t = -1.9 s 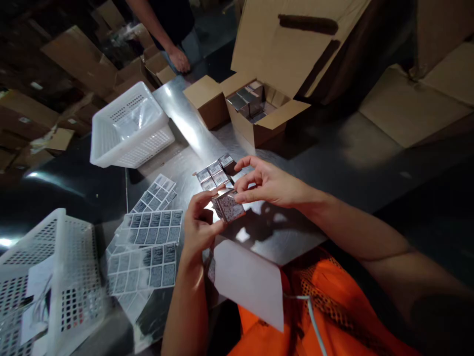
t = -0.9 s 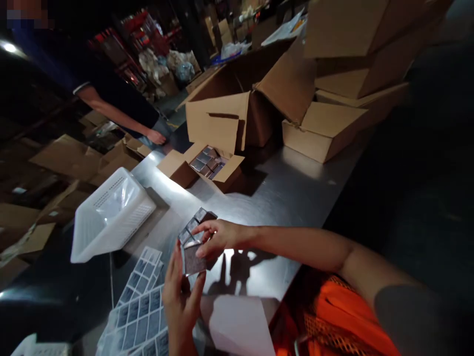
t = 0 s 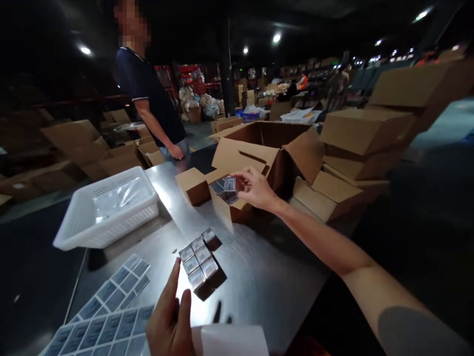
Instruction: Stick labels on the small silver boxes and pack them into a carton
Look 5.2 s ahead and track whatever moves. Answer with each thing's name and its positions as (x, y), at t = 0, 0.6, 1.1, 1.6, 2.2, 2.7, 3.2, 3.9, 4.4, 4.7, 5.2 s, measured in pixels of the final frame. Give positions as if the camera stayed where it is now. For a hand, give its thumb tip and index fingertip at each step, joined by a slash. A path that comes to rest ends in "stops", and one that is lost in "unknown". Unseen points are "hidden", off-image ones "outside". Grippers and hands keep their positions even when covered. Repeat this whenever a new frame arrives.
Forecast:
small silver box: (210, 237) (210, 237) (210, 237) (210, 237) (210, 237) (210, 237) (210, 237) (191, 260) (201, 271) (205, 273) (205, 274)
white label backing sheet: (231, 341) (214, 325) (207, 332) (212, 308) (213, 310) (206, 304) (227, 318) (231, 338) (231, 315) (236, 318) (235, 319)
left hand: (186, 288)/(174, 264) (180, 282)/(175, 262) (155, 284)/(151, 268) (158, 278)/(162, 271) (165, 285)/(174, 278) (163, 279)/(165, 278) (178, 275)/(182, 271) (199, 275)/(185, 261) (199, 279)/(190, 262) (200, 283)/(195, 263) (200, 286)/(197, 264)
right hand: (237, 195)/(227, 181) (224, 181)/(224, 176) (179, 334)/(162, 293) (195, 295)/(186, 281) (196, 306)/(189, 293) (196, 315)/(195, 317) unknown

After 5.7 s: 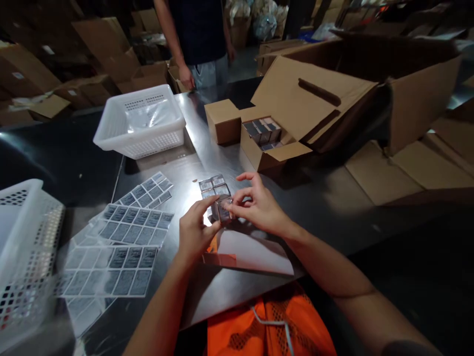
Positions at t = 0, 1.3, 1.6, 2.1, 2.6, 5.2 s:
small silver box: (223, 210) (181, 192) (179, 191) (219, 205) (227, 211) (266, 126)
white label backing sheet: (247, 251) (217, 222) (215, 227) (240, 266) (245, 267) (241, 251)
printed label sticker: hidden hidden hidden (236, 198) (228, 211) hidden
left hand: (220, 216)/(217, 198) (193, 196)/(173, 187) (191, 195)/(172, 187) (220, 218)/(208, 194) (224, 222)/(218, 196) (197, 205)/(205, 192)
right hand: (225, 207)/(235, 181) (215, 235)/(212, 237) (213, 243)/(211, 245) (242, 198)/(241, 184) (233, 208)/(244, 181) (264, 143)/(262, 121)

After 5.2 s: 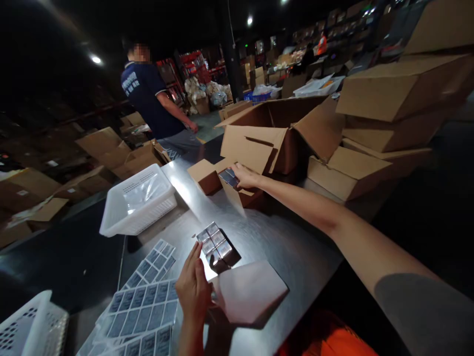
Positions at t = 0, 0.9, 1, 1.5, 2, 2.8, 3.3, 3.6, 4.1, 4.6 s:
small silver box: (213, 229) (213, 229) (213, 229) (213, 229) (205, 240) (223, 255) (223, 256) stops
white label backing sheet: (247, 292) (225, 276) (225, 275) (239, 309) (254, 331) (245, 337) (241, 334) stops
printed label sticker: hidden hidden hidden (200, 200) (218, 242) (222, 255) (221, 256) (221, 257) (222, 258) hidden
left hand: (196, 260)/(201, 244) (181, 257)/(190, 257) (181, 255)/(190, 263) (191, 253)/(192, 276) (204, 255)/(184, 241) (224, 269)/(212, 249) (225, 269)/(211, 247) (226, 269)/(212, 247) (229, 269)/(213, 249) (220, 268)/(211, 245)
right hand: (236, 186)/(228, 172) (211, 271)/(207, 269) (209, 273)/(208, 275) (211, 231)/(205, 202) (211, 250)/(203, 230) (225, 251)/(221, 228) (222, 250)/(227, 228) (222, 251)/(227, 227) (222, 253)/(227, 227) (215, 273)/(213, 242)

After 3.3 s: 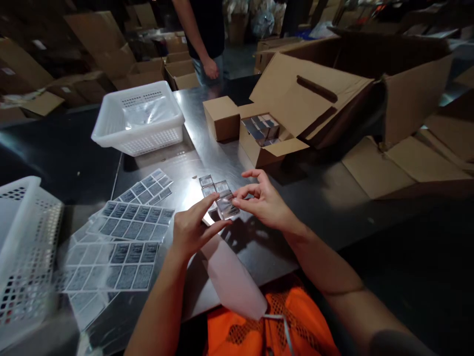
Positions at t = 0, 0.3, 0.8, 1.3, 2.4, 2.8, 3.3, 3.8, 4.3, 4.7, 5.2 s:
small silver box: (227, 206) (227, 206) (227, 207) (223, 208) (178, 191) (180, 188) (176, 190) (180, 190) (218, 202) (229, 213) (229, 214)
white label backing sheet: (233, 279) (233, 278) (234, 277) (231, 275) (214, 234) (221, 229) (216, 222) (212, 226) (249, 272) stops
printed label sticker: hidden hidden hidden hidden hidden hidden hidden hidden (246, 195) (232, 213) (231, 215)
left hand: (228, 219)/(220, 194) (230, 219)/(221, 194) (231, 220)/(220, 196) (221, 216)/(219, 191) (186, 189)/(167, 185) (188, 189)/(169, 183) (186, 189)/(166, 183) (185, 189)/(173, 185) (225, 215)/(213, 189) (229, 224)/(225, 197) (230, 224)/(225, 198)
right hand: (232, 201)/(242, 180) (232, 201)/(243, 179) (230, 203)/(242, 179) (218, 219)/(221, 189) unknown

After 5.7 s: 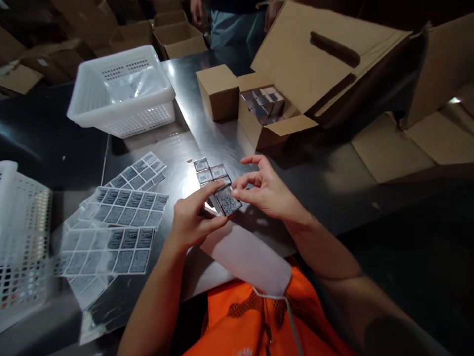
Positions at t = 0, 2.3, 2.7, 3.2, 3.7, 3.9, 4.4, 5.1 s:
small silver box: (227, 200) (225, 201) (294, 90) (277, 94) hidden hidden hidden hidden
white label backing sheet: (246, 257) hidden (247, 262) (230, 223) (224, 215) (226, 202) (234, 210) (234, 222)
printed label sticker: hidden hidden hidden hidden hidden hidden (201, 222) (179, 110)
right hand: (231, 193)/(240, 164) (219, 220)/(214, 191) (280, 115)/(282, 97) (265, 110)/(270, 89) (189, 208)/(188, 186) (205, 193)/(200, 186) (209, 219)/(207, 220) (179, 157)/(188, 121)

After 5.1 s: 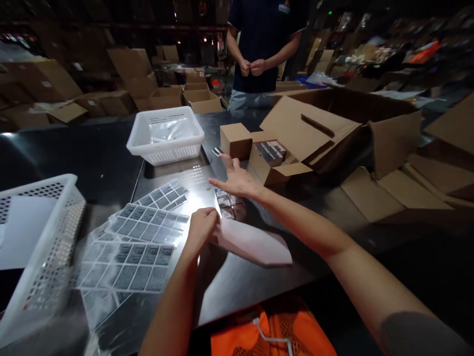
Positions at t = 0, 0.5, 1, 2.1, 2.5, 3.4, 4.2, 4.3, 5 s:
small silver box: (220, 193) (224, 189) (227, 203) (244, 212) (243, 212) (202, 196) (212, 198) (212, 197) (248, 216)
white label backing sheet: (250, 243) (228, 280) (236, 283) (240, 279) (240, 278) (236, 251) (231, 245) (233, 253) (260, 277)
printed label sticker: (217, 152) (236, 169) (262, 188) (249, 211) (247, 211) hidden hidden hidden hidden
printed label sticker: hidden hidden hidden hidden hidden hidden hidden (217, 250) (257, 214)
left hand: (215, 215)/(219, 224) (220, 205)/(207, 190) (231, 211)/(220, 191) (246, 223)/(240, 201) (245, 223)/(240, 201) (208, 197)/(194, 192) (217, 204)/(205, 193) (218, 203)/(205, 191) (247, 226)/(233, 206)
right hand: (211, 184)/(219, 159) (229, 180)/(238, 170) (232, 208)/(256, 195) (253, 213)/(260, 192) (253, 211)/(260, 193) (224, 235)/(218, 220) (219, 242)/(216, 246) (228, 243)/(225, 245) (261, 215)/(263, 194)

